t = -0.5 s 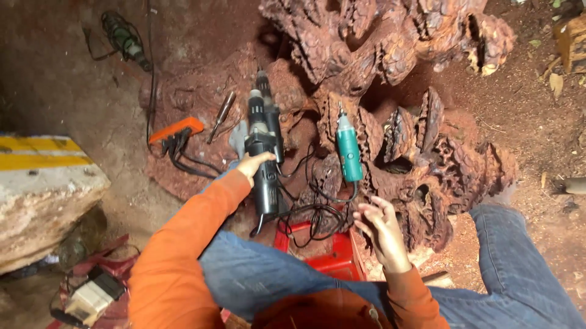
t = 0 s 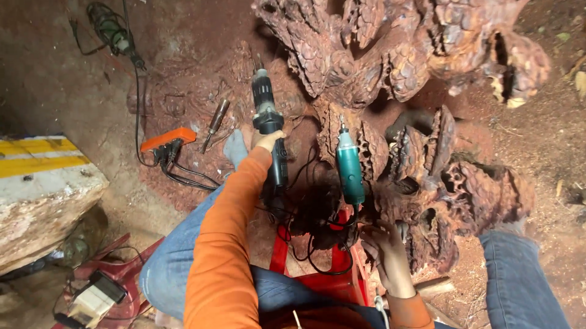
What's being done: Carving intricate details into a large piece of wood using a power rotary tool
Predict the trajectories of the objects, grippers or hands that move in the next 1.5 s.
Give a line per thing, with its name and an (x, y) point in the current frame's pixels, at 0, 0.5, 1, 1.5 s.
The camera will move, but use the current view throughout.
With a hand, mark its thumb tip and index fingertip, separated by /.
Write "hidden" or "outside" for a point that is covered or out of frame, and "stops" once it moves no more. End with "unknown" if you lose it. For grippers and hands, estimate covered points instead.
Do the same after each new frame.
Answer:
black rotary die grinder: (269, 128) (246, 130) stops
left hand: (285, 135)/(277, 133) (262, 139)/(236, 136) stops

